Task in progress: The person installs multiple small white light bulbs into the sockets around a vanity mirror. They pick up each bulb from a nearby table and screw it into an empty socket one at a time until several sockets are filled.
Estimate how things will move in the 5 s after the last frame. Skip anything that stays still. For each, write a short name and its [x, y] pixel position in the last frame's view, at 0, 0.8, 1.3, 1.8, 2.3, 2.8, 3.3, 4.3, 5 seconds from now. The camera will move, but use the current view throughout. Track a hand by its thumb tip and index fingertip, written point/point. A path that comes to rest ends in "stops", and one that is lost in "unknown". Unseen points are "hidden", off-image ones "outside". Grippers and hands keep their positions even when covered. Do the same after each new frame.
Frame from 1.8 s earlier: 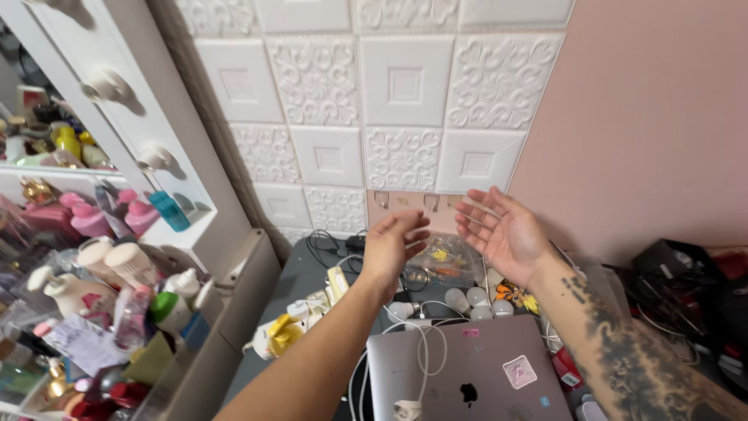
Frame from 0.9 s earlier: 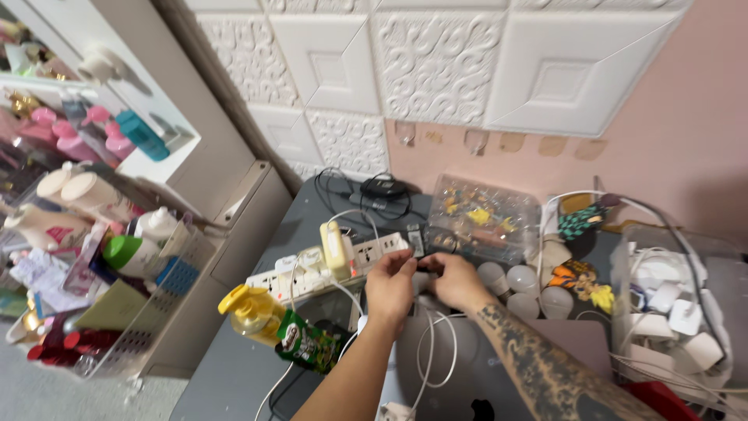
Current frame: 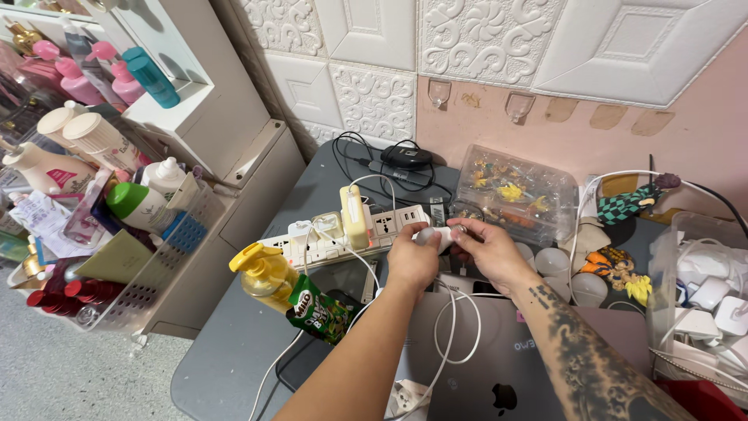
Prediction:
small white light bulb: [436, 239] [476, 199] [512, 80] outside hidden hidden outside outside outside
left hand: [437, 234]/[424, 226] [457, 187]/[465, 183] [504, 32]/[477, 3] unknown
right hand: [455, 233]/[447, 227] [534, 190]/[506, 190] [673, 23]/[599, 29] unknown

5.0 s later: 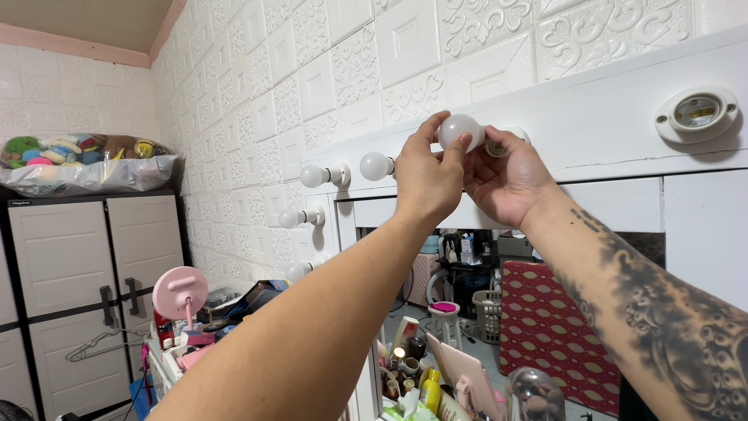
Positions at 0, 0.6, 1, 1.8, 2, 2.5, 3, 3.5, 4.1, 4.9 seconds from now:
small white light bulb: [463, 133] [487, 141] [487, 136] [489, 139] [492, 142] [488, 135] [493, 143] [482, 138] [493, 143] [489, 136]
left hand: [465, 138]/[445, 116] [491, 153]/[486, 115] [486, 146]/[482, 110] [486, 159]/[487, 120] [476, 154]/[501, 121] [516, 136]/[470, 129] [476, 167]/[497, 133] [498, 126]/[455, 124] [485, 157]/[488, 137] [509, 132]/[470, 139]
right hand: [491, 125]/[484, 138] [515, 117]/[474, 133] [512, 120]/[478, 134] [514, 124]/[481, 138] [513, 122]/[483, 136] [516, 122]/[489, 133] [504, 131]/[478, 138] [506, 126]/[477, 147] stops

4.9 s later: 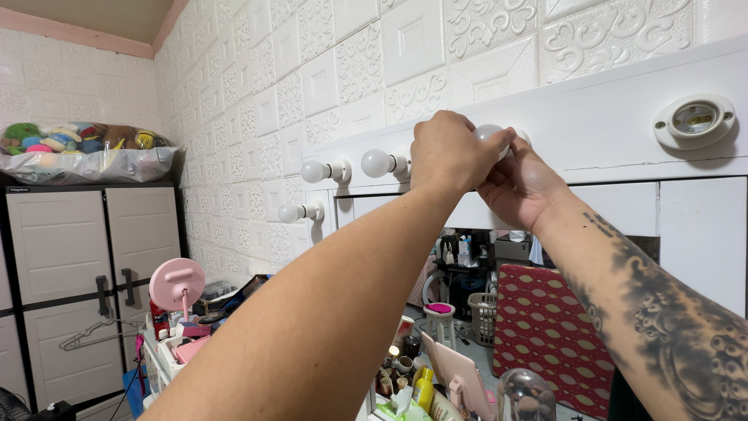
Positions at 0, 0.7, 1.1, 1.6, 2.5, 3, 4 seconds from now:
small white light bulb: [491, 138] [504, 148] [494, 137] [494, 139] [499, 145] [500, 108] [500, 108]
left hand: [512, 134]/[472, 139] [487, 157]/[495, 147] [504, 135]/[477, 133] [498, 154]/[477, 150] [481, 156]/[492, 124] [458, 164]/[431, 137] [563, 164]/[550, 186]
right hand: [514, 129]/[482, 144] [505, 128]/[483, 142] [517, 128]/[482, 141] [514, 130]/[480, 143] [512, 129]/[480, 147] [510, 142]/[489, 153] outside

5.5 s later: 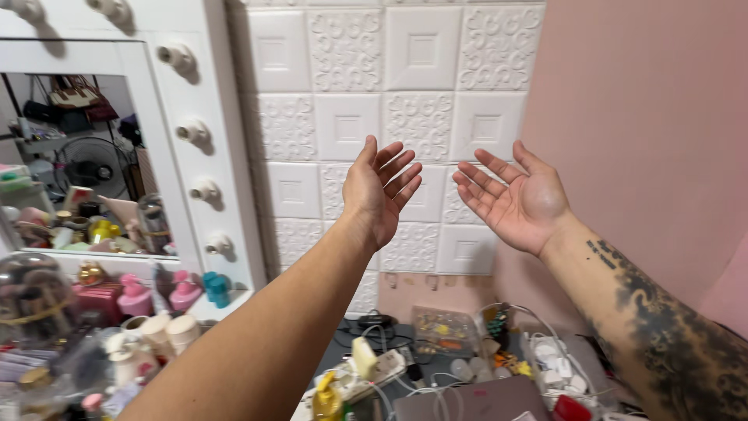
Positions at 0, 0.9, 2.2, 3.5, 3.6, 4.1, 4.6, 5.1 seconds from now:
small white light bulb: [503, 374] [503, 374] hidden [451, 325] [452, 322] [455, 307] [426, 283] [323, 283]
left hand: [367, 140]/[399, 147] [455, 212]/[467, 218] [442, 310]/[444, 312] [444, 318]/[446, 320] [446, 317]/[447, 319] [449, 304]/[445, 300] [415, 285]/[407, 277] [301, 282]/[292, 269]
right hand: [518, 142]/[477, 154] [514, 216]/[498, 221] [458, 347]/[462, 338] [461, 327]/[461, 319] [464, 323]/[462, 315] [476, 301]/[468, 300] [445, 273]/[439, 274] [345, 262]/[335, 265]

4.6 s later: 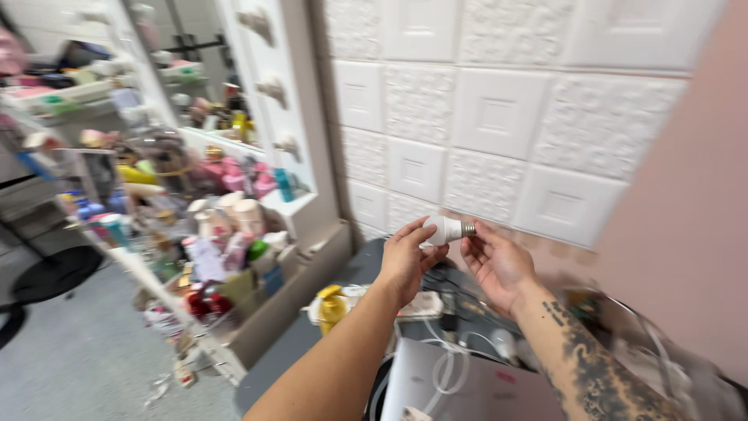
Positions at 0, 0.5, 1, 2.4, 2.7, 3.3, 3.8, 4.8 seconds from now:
small white light bulb: [445, 229] [270, 194] [116, 163] [96, 97] [92, 61] outside outside outside
left hand: [431, 229]/[431, 219] [276, 190]/[284, 179] [135, 163]/[152, 157] [119, 103]/[129, 106] [123, 68]/[134, 72] outside outside outside
right hand: [481, 225]/[475, 225] [335, 182]/[328, 183] [205, 152]/[200, 156] [156, 100]/[158, 102] [159, 67]/[161, 69] outside outside outside

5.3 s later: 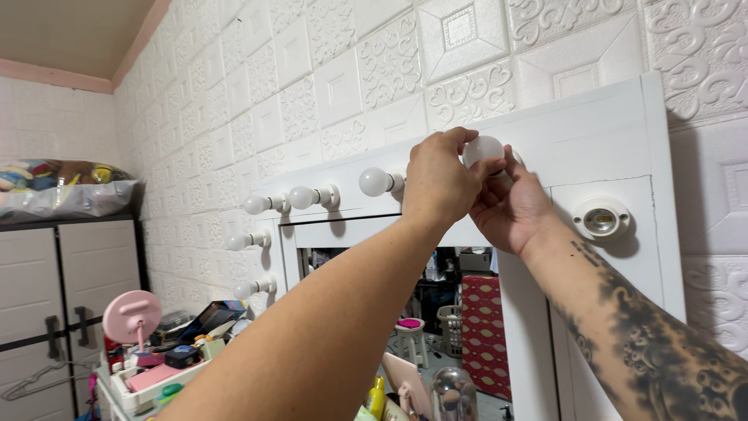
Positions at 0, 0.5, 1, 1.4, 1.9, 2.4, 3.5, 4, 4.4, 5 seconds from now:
small white light bulb: [484, 156] [482, 154] [484, 152] [494, 150] [499, 148] [494, 148] [486, 153] [481, 158] [482, 158] [477, 152]
left hand: [500, 162]/[475, 137] [477, 167]/[479, 128] [496, 163]/[480, 136] [507, 158]/[474, 158] [494, 166]/[484, 153] [513, 152]/[489, 128] [480, 174]/[486, 130] [490, 177]/[477, 137] [475, 176]/[490, 136] [501, 157]/[463, 140]
right hand: [511, 145]/[490, 158] [504, 142]/[482, 161] [497, 145]/[476, 158] [505, 146]/[489, 157] [507, 150]/[484, 160] [500, 143]/[486, 159] [506, 150]/[483, 159] [494, 194]/[511, 171] [483, 174]/[485, 144] [501, 173]/[485, 178]

